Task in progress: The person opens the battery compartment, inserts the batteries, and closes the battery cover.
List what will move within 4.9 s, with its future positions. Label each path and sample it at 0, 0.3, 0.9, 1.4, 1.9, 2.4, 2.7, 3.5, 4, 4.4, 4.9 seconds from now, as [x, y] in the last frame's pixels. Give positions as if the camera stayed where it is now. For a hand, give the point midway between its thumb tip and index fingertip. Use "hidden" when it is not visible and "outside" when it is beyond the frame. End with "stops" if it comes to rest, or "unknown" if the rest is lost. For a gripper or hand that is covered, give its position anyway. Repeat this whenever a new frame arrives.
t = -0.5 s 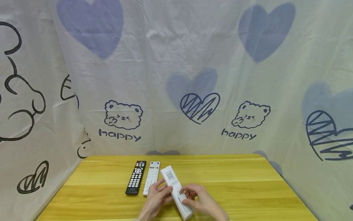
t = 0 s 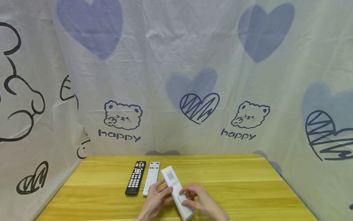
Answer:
large white remote control: [177, 192] [177, 192] [176, 192] [177, 192] [177, 191] [176, 189] [174, 187] [172, 183] [171, 181] [171, 180] [171, 183]
left hand: [169, 179] [169, 179] [169, 179] [169, 179] [169, 179] [169, 178] [168, 177] [167, 170] [171, 168] [173, 169] [171, 172]
right hand: [179, 194] [179, 195] [179, 192] [178, 191] [180, 186] [183, 183] [184, 182] [186, 181] stops

